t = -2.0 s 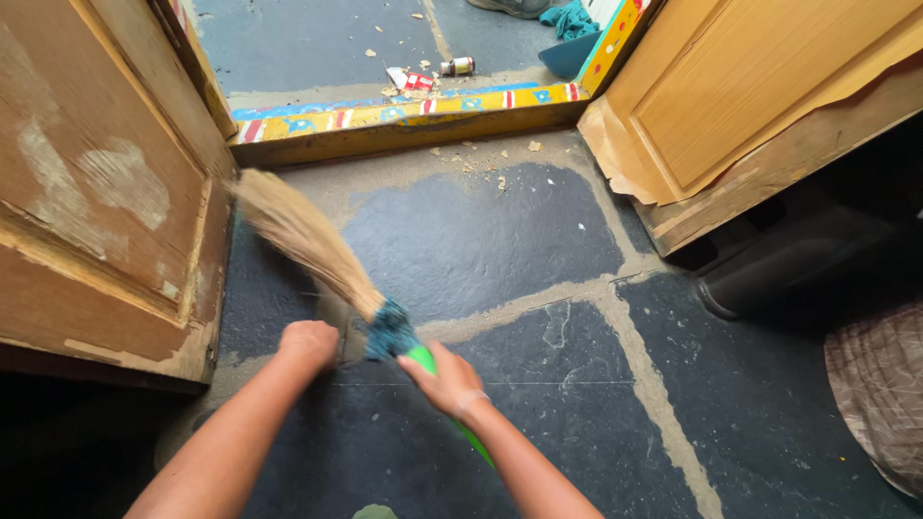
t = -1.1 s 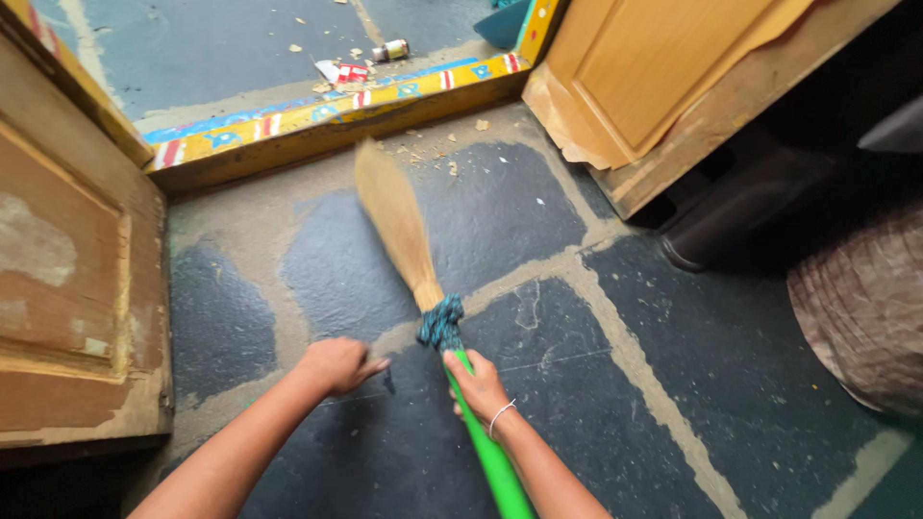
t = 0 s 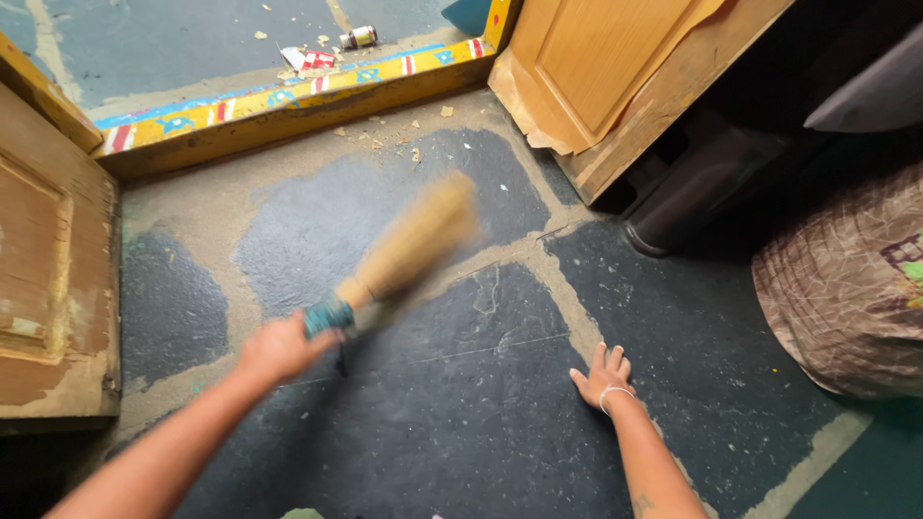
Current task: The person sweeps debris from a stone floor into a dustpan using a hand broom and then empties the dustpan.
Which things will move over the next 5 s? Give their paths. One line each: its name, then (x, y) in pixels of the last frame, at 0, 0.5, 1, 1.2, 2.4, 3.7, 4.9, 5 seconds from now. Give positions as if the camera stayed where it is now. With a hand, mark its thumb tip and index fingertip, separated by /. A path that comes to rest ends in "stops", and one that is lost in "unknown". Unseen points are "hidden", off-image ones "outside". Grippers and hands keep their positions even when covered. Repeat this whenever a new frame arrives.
grass hand broom with green handle: (329, 317) (334, 344) (363, 378) (348, 301) (463, 329) (434, 185) (437, 215) (443, 237)
left hand: (342, 336)/(302, 331) (346, 369)/(312, 353) (362, 406)/(330, 377) (361, 325)/(323, 315) (461, 342)/(429, 320) (441, 198)/(409, 187) (441, 217)/(429, 240) (444, 240)/(424, 255)
right hand: (572, 373)/(604, 344) (573, 368)/(605, 339) (572, 387)/(614, 353) (571, 392)/(604, 363) (559, 394)/(614, 346) (568, 395)/(626, 331) stops

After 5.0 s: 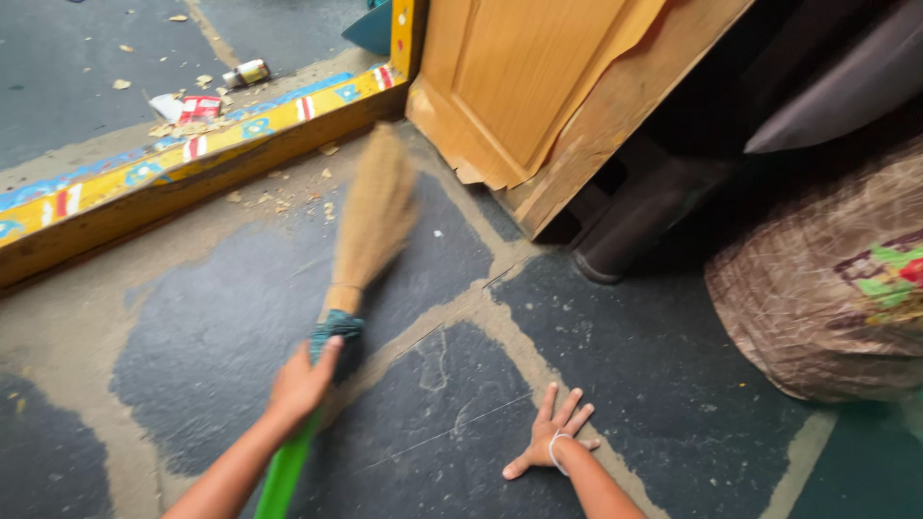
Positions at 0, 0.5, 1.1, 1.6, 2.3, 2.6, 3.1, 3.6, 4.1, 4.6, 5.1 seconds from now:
grass hand broom with green handle: (337, 332) (395, 278) (351, 306) (397, 356) (455, 319) (411, 330) (415, 331) (417, 333) (412, 342) (433, 329) (418, 311)
left hand: (337, 338)/(321, 355) (388, 278)/(387, 303) (357, 317)/(341, 329) (391, 379)/(396, 384) outside/(274, 439) outside/(275, 438) outside/(273, 440) outside/(272, 444) stops
right hand: (503, 474)/(556, 386) (506, 473)/(555, 385) (506, 476)/(557, 387) (398, 506)/(420, 455) (445, 408)/(462, 373) (443, 435)/(453, 384) (449, 436)/(462, 385) (447, 427)/(462, 379) (432, 439)/(452, 392) (455, 413)/(469, 372) (442, 398)/(456, 355)

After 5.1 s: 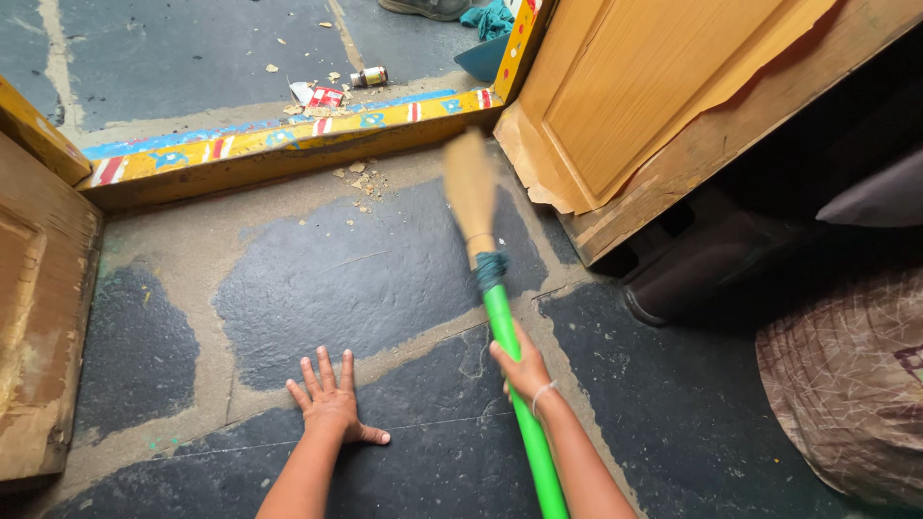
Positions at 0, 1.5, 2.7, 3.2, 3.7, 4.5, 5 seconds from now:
grass hand broom with green handle: (490, 270) (521, 280) (516, 268) (524, 313) (500, 363) (498, 260) (548, 342)
left hand: (390, 444)/(344, 351) (387, 443)/(342, 349) (389, 441)/(344, 348) (385, 437)/(342, 345) (361, 425)/(345, 361) (449, 214)/(465, 189) (516, 300)/(546, 276)
right hand: (494, 348)/(513, 317) (513, 349)/(531, 327) (501, 331)/(517, 316) (520, 399)/(538, 374) (502, 472)/(524, 430) (605, 370)/(644, 306) (592, 419)/(595, 362)

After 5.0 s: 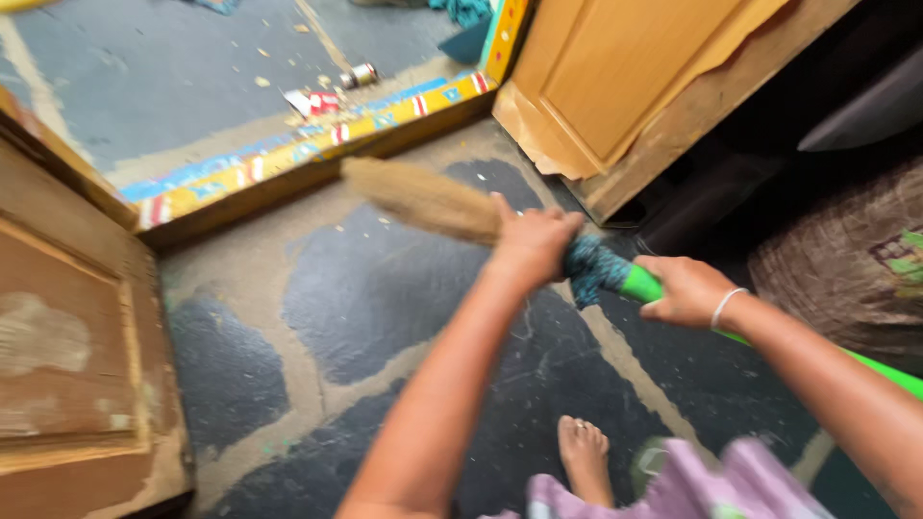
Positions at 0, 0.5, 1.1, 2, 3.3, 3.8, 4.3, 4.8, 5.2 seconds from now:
grass hand broom with green handle: (594, 267) (561, 418) (496, 356) (460, 297) (479, 278) (492, 294) (499, 281) (488, 284) (438, 344)
left hand: (564, 237)/(587, 212) (373, 315)/(360, 279) (316, 468)/(281, 400) (331, 496)/(290, 405) (324, 497)/(317, 401) (331, 423)/(360, 377) (340, 441)/(367, 373) (258, 302)/(262, 255) (266, 264)/(263, 228)
right hand: (641, 319)/(631, 276) (584, 428)/(584, 391) (528, 369)/(533, 337) (477, 309)/(500, 295) (499, 297)/(519, 283) (510, 300)/(524, 285) (520, 290)/(535, 275) (514, 295)/(530, 275) (459, 350)/(477, 330)

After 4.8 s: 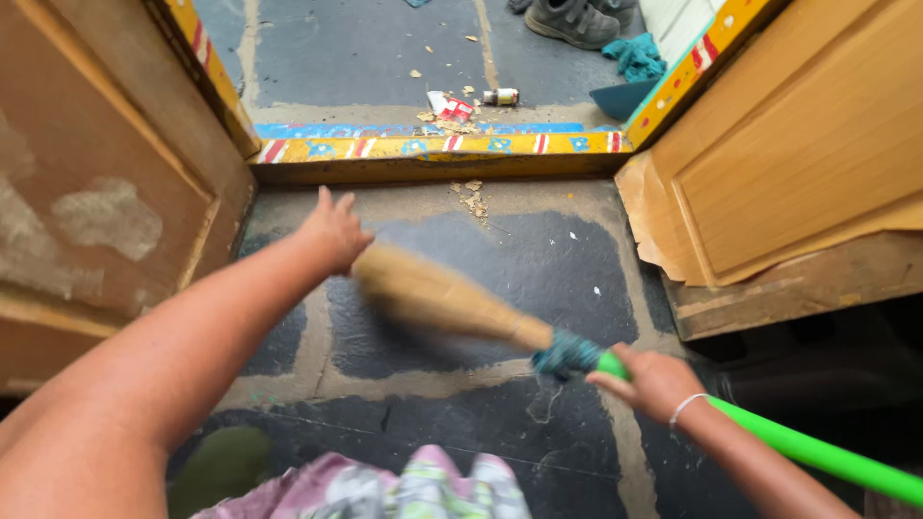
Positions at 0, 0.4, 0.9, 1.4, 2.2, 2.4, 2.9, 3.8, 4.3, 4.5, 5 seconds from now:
grass hand broom with green handle: (568, 355) (492, 388) (426, 349) (511, 352) (462, 333) (458, 308) (551, 325) (491, 335) (593, 358) (599, 417) (591, 298)
left hand: (347, 279)/(368, 237) (367, 246)/(379, 211) (328, 219)/(337, 191) (316, 217)/(324, 192) (326, 214)/(339, 192) (330, 216)/(345, 195) (320, 213)/(338, 194) (297, 209)/(316, 194) (295, 213)/(317, 197) (298, 219)/(318, 202) (291, 225)/(314, 210)
right hand: (592, 380)/(618, 364) (511, 406)/(537, 392) (446, 370)/(471, 366) (532, 374)/(554, 378) (481, 351)/(506, 354) (475, 324)/(502, 325) (568, 349)/(589, 356) (513, 353)/(533, 347) (610, 383)/(638, 383) (612, 434)/(638, 421) (595, 320)/(628, 316)

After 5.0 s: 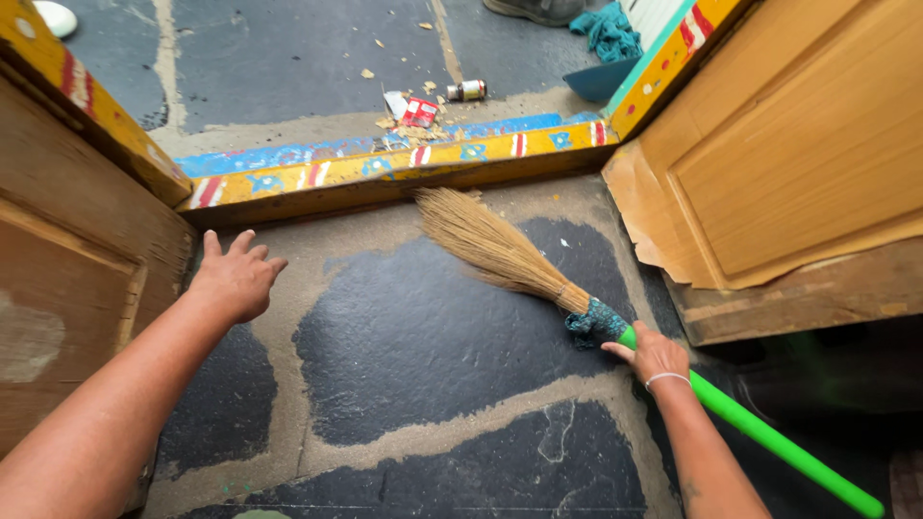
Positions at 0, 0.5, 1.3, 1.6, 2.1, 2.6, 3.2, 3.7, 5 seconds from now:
grass hand broom with green handle: (597, 323) (603, 352) (591, 365) (592, 351) (594, 344) (494, 228) (433, 371) (341, 295) (398, 321)
left hand: (253, 284)/(280, 260) (259, 285)/(286, 262) (244, 293)/(275, 269) (240, 299)/(268, 273) (240, 305)/(271, 276) (450, 366)/(435, 283) (388, 434)/(371, 418) (314, 358)/(287, 362) (362, 393)/(344, 394)
right hand: (604, 348)/(638, 340) (608, 383)/(644, 378) (604, 390)/(632, 375) (602, 381)/(633, 370) (604, 369)/(632, 374) (432, 295)/(448, 272) (421, 364)/(451, 373) (327, 295)/(356, 294) (382, 323)/(434, 320)

